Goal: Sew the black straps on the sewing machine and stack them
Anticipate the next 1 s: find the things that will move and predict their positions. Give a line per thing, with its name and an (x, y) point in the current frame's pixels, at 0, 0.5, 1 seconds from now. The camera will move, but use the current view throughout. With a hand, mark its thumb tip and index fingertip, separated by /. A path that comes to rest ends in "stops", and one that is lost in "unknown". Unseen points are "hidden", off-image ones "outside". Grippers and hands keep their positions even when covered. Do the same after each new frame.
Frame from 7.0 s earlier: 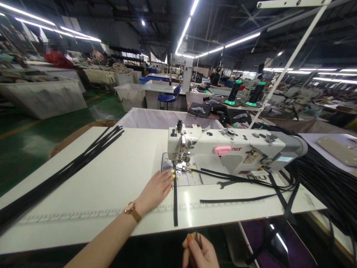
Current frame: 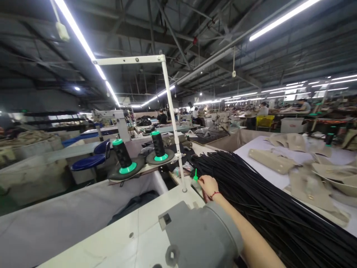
oil bottle with green nozzle: (196, 184) (202, 177) hidden
right hand: (199, 181)/(200, 183) (207, 171)/(207, 173) unknown

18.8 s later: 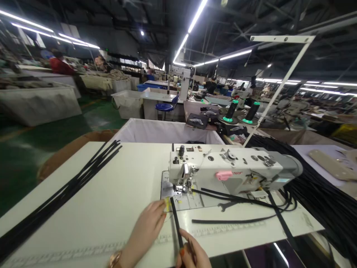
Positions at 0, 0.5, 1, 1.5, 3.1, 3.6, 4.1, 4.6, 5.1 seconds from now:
black strap: (173, 147) (173, 147) (173, 147) (173, 147) (154, 154) (147, 158) (146, 157) (148, 157) (143, 156)
black strap: (177, 223) (177, 210) (176, 207) (176, 208) (167, 206) (157, 221) stops
thread snips: (191, 249) (185, 223) (184, 221) (184, 220) (174, 242) (167, 195) (167, 197) (167, 192) (157, 213)
left hand: (164, 213)/(167, 205) (171, 204)/(175, 197) (171, 203)/(176, 196) (170, 203)/(175, 196) (165, 175)/(163, 179) (160, 182)/(161, 184) (160, 183)/(160, 186) (160, 184)/(161, 186) (139, 181)/(144, 175)
right hand: (183, 245)/(178, 229) (179, 223)/(176, 214) (179, 221)/(175, 214) (179, 221)/(175, 213) (169, 218)/(164, 220) (167, 183)/(163, 186) (167, 184)/(163, 188) (166, 182)/(164, 187) (157, 196)/(156, 199)

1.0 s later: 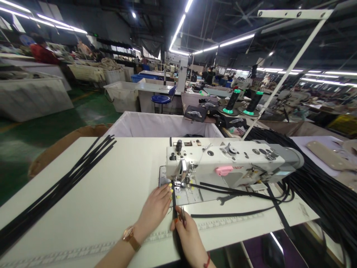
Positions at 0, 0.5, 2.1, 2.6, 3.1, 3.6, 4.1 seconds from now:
black strap: (171, 141) (171, 141) (150, 150) (142, 153) (142, 153) (143, 153) (137, 152)
black strap: (174, 207) (174, 207) (162, 210) (151, 228) stops
thread snips: (183, 217) (183, 216) (173, 240) (165, 191) (165, 193) (165, 188) (155, 211)
left hand: (169, 199)/(174, 191) (169, 199)/(174, 191) (162, 171)/(160, 174) (157, 178)/(159, 180) (157, 179)/(157, 182) (158, 180)/(158, 182) (134, 179)/(139, 172)
right hand: (177, 217)/(173, 210) (177, 217)/(174, 209) (167, 216)/(162, 218) (164, 179)/(160, 183) (165, 179)/(160, 184) (163, 178)/(162, 183) (154, 194)/(154, 196)

